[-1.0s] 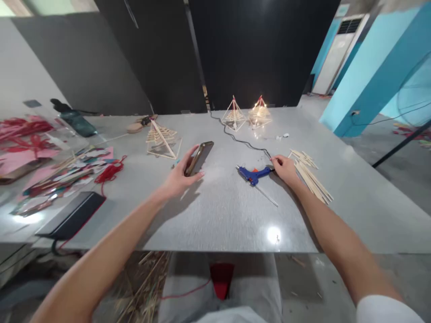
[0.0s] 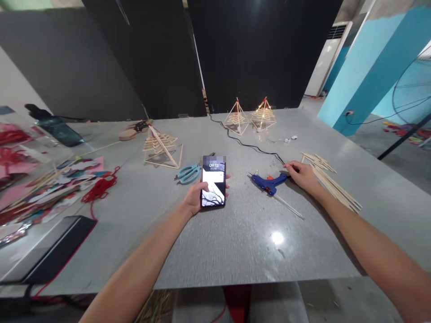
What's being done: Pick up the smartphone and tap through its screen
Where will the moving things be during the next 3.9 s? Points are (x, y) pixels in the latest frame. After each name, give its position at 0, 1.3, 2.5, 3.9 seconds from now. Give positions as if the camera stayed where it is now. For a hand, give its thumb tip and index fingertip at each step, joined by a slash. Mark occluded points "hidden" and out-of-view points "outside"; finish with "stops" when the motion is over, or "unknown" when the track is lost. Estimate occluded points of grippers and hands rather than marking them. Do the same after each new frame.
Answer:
black smartphone: (213, 181) (213, 181) (214, 186) (222, 194)
left hand: (210, 191)/(226, 177) (210, 178)/(222, 172) (200, 168)/(219, 167) (217, 181)/(231, 177)
right hand: (287, 166)/(284, 169) (286, 167)/(282, 170) (290, 162)/(286, 165) (244, 231)/(234, 218)

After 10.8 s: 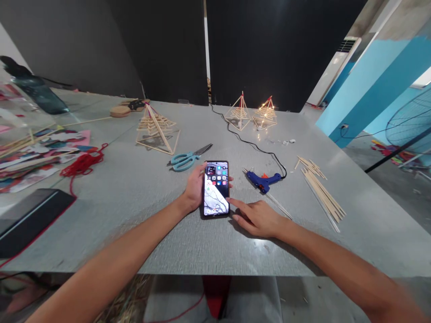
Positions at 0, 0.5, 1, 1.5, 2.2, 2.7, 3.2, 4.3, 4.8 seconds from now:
left hand: (208, 164)/(226, 171) (209, 163)/(227, 170) (209, 164)/(227, 171) (209, 165)/(227, 172) (209, 165)/(227, 170) (211, 173)/(228, 174) (211, 174)/(228, 175) (213, 176)/(228, 175) (202, 161)/(226, 170)
right hand: (234, 218)/(227, 201) (234, 221)/(224, 209) (234, 221)/(224, 206) (235, 219)/(225, 202) (234, 219)/(226, 202) (234, 219)/(226, 202) (236, 220)/(223, 207) stops

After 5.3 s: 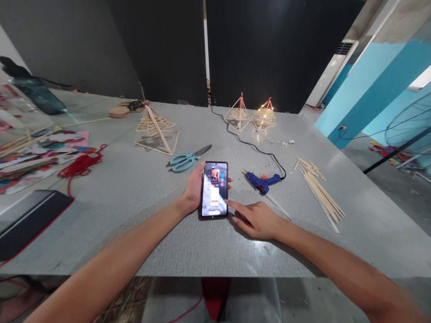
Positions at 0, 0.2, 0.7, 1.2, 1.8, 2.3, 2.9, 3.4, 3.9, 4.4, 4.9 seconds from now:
left hand: (206, 164)/(227, 170) (206, 164)/(226, 171) (208, 165)/(227, 172) (209, 169)/(225, 173) (204, 163)/(223, 171) (218, 177)/(225, 176) (210, 168)/(224, 171) (213, 176)/(226, 176) (213, 176)/(225, 175) (209, 167)/(225, 173) (209, 177)/(225, 175)

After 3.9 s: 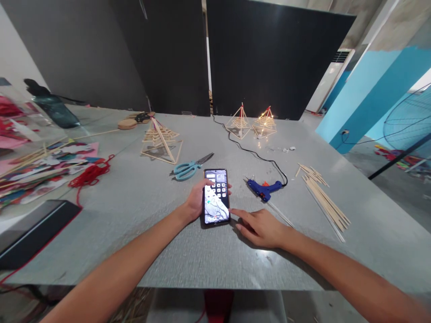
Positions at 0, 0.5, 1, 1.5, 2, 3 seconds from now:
left hand: (215, 183)/(227, 183) (211, 175)/(226, 181) (212, 185)/(227, 183) (212, 185)/(226, 183) (216, 180)/(227, 183) (220, 178)/(220, 187)

